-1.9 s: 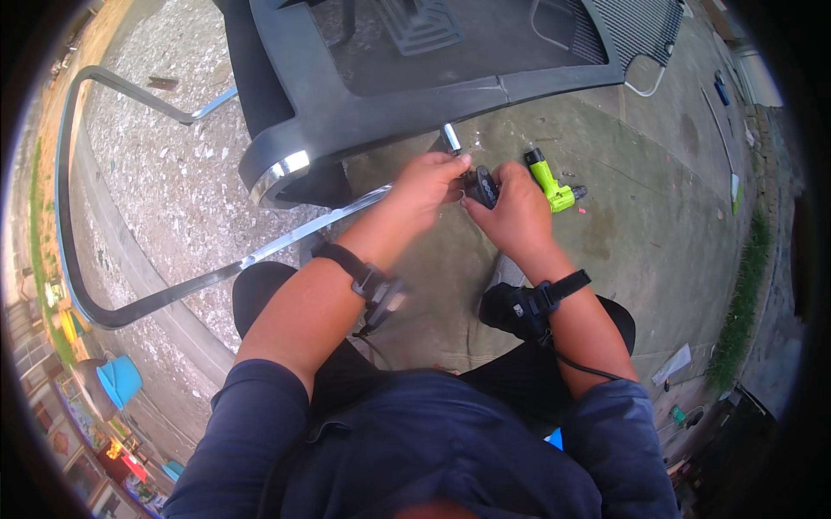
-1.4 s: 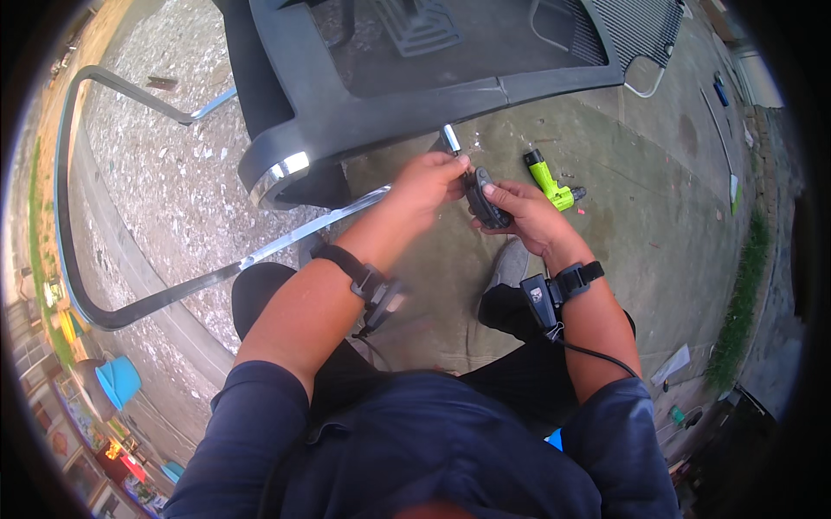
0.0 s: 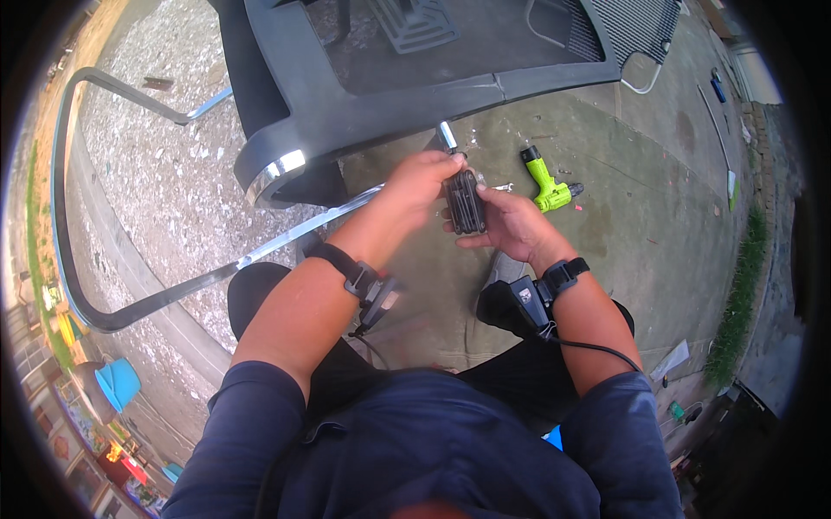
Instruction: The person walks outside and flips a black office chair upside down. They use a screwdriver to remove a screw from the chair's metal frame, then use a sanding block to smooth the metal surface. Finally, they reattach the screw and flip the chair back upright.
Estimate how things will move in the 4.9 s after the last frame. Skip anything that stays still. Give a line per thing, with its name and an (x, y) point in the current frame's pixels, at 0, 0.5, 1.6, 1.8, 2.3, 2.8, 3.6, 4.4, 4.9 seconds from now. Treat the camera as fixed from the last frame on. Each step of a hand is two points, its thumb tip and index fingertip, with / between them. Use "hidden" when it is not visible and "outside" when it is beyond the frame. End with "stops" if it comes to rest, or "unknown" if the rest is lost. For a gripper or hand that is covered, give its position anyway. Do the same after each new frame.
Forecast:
black folding hex key set: (465, 202) (472, 198) (482, 198) (475, 191) (468, 198) stops
right hand: (481, 184)/(457, 194) (462, 203)/(482, 194) (483, 185)/(476, 189) (463, 199)/(482, 183) (461, 204)/(480, 188) (470, 195)/(463, 195) (460, 209)/(475, 201) (491, 184)/(463, 191) (479, 182)/(459, 189)

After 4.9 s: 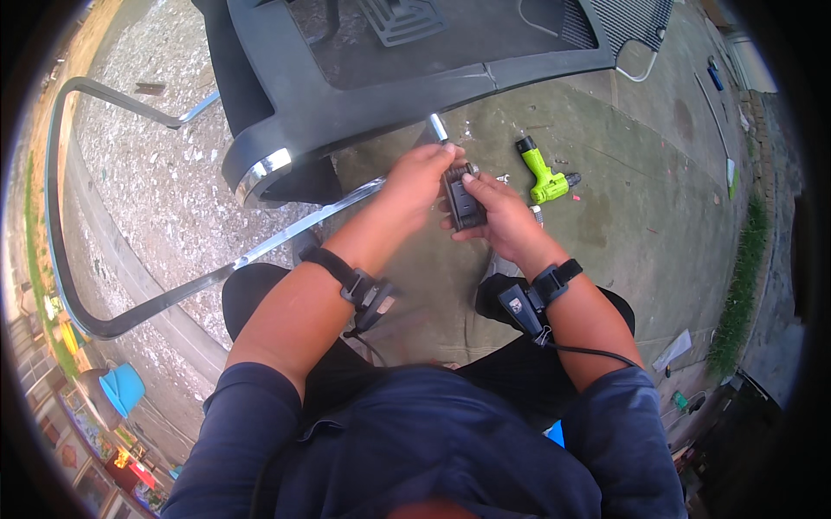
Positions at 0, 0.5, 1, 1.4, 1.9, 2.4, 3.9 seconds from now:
right hand: (471, 175)/(452, 183) (463, 178)/(467, 175) (476, 176)/(459, 183) (455, 190)/(469, 176) (467, 186)/(460, 185) (454, 189)/(469, 183) (452, 200)/(485, 165)

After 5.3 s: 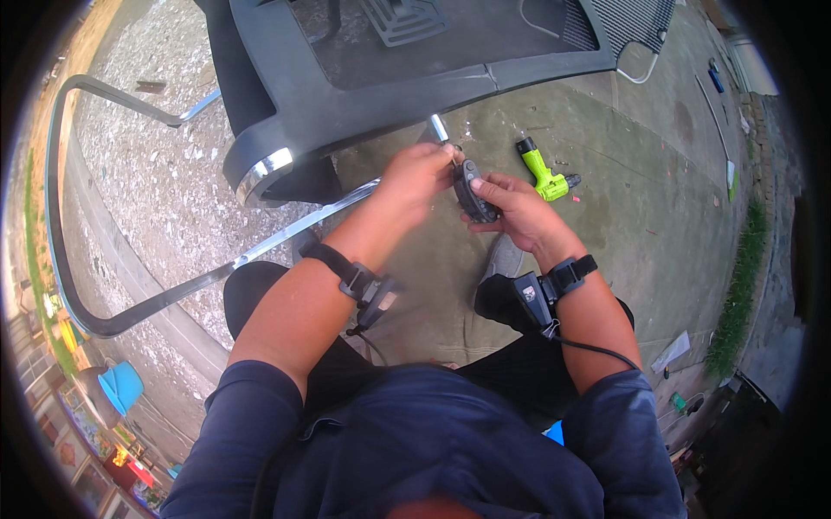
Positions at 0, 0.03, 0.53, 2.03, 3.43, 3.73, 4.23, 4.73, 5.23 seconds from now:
left hand: (449, 147)/(458, 155) (449, 147)/(458, 155) (450, 146)/(458, 153) (453, 149)/(453, 159) (452, 146)/(457, 155) (451, 146)/(457, 154) (453, 152)/(450, 157) (454, 153)/(455, 159) (462, 159)/(462, 161)
right hand: (474, 180)/(465, 187) (472, 182)/(465, 188) (447, 198)/(468, 186) (451, 195)/(471, 184) (477, 172)/(472, 180) (463, 184)/(468, 177) (458, 184)/(464, 178) (481, 179)/(471, 194) (468, 191)/(469, 199)

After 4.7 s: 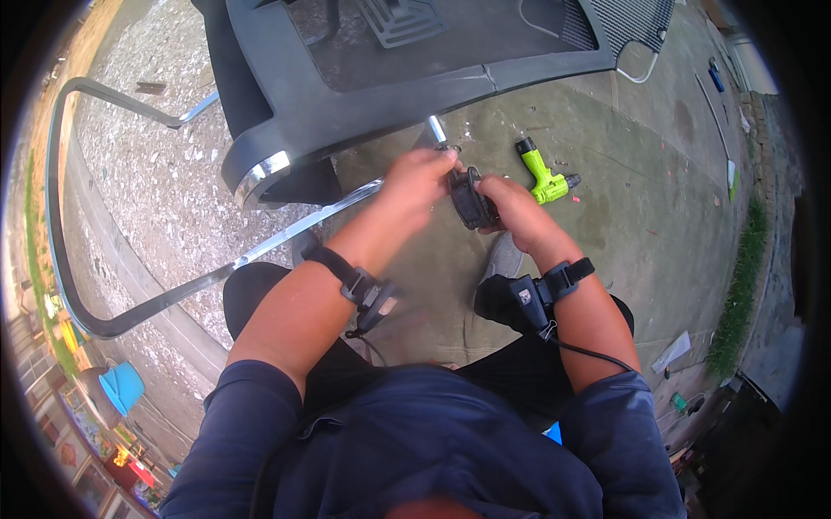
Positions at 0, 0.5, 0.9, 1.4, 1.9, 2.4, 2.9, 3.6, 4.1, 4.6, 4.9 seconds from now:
black folding hex key set: (470, 199) (478, 207) (462, 205) (433, 200) (427, 202) (426, 202) (449, 210) (466, 206) (472, 202) stops
left hand: (453, 154)/(454, 160) (461, 160)/(461, 162) (443, 165)/(446, 166) (432, 163)/(435, 151) (424, 164)/(425, 153) (427, 164)/(427, 153) (446, 158)/(448, 171) (455, 150)/(458, 160) stops
right hand: (480, 180)/(470, 195) (467, 191)/(468, 200) (465, 183)/(473, 177) (454, 151)/(451, 142) (453, 142)/(453, 138) (450, 144)/(452, 136) (455, 176)/(442, 182) (464, 181)/(456, 180) (467, 175)/(461, 172) (463, 177)/(468, 167) (463, 179)/(468, 169)

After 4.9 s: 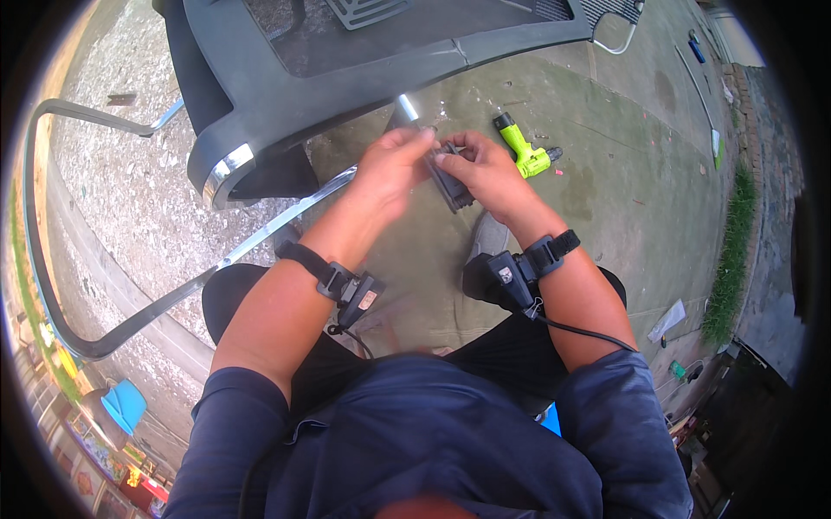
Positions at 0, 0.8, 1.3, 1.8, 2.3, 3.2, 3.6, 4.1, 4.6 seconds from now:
black folding hex key set: (451, 182) (458, 190) (477, 194) (489, 188) (482, 189) (462, 202) (483, 189) (484, 184) (478, 180)
small metal bolt: hidden hidden (425, 146) (406, 135) (412, 150) (422, 178) (386, 200) (366, 231) (347, 260)
left hand: (428, 131)/(427, 136) (422, 128)/(426, 134) (439, 152)/(440, 149) (417, 140)/(422, 138) (425, 171)/(416, 165) (418, 191)/(409, 185) (380, 211)/(375, 199) (376, 195)/(370, 183) (380, 187)/(374, 172)
right hand: (439, 158)/(444, 148) (449, 172)/(446, 164) (474, 183)/(469, 174) (486, 173)/(473, 170) (454, 149)/(450, 146) (435, 175)/(436, 173) (453, 155)/(453, 158) (452, 142)/(450, 143) (457, 128)/(446, 134)

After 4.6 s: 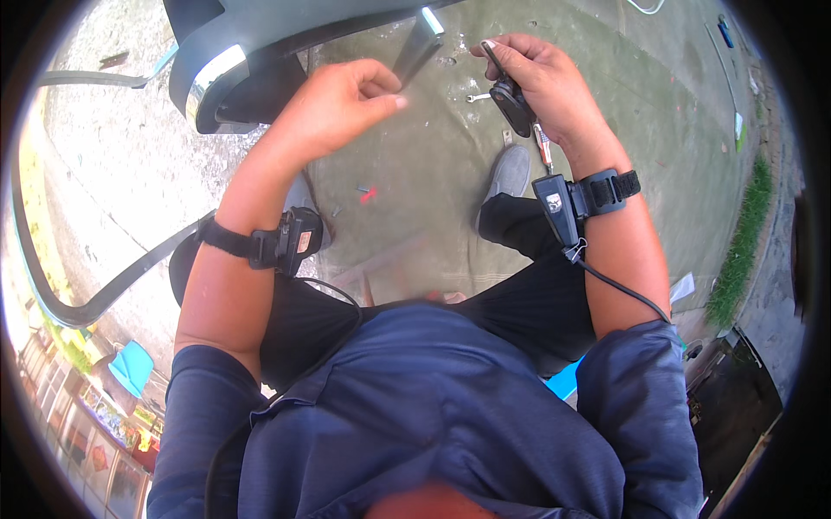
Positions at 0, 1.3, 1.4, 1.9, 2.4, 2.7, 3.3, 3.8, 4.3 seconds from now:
black folding hex key set: (512, 104) (453, 81) (449, 82) (455, 80) (456, 82) (461, 83) (464, 75) (462, 73) (457, 73)
left hand: (398, 105)/(391, 90) (355, 1)/(362, 11) (352, 4)/(359, 15) (363, 8)/(370, 18) (368, 7)/(376, 22) (388, 23)/(385, 40) (36, 221)/(41, 182) (54, 260)/(51, 250) (68, 272)/(71, 266)
right hand: (490, 45)/(475, 53) (431, 29)/(433, 36) (429, 29)/(429, 34) (432, 29)/(433, 31) (434, 32)/(434, 32) (439, 33)/(441, 30) (446, 26)/(442, 23) (447, 24)/(446, 18) (431, 29)/(440, 20)

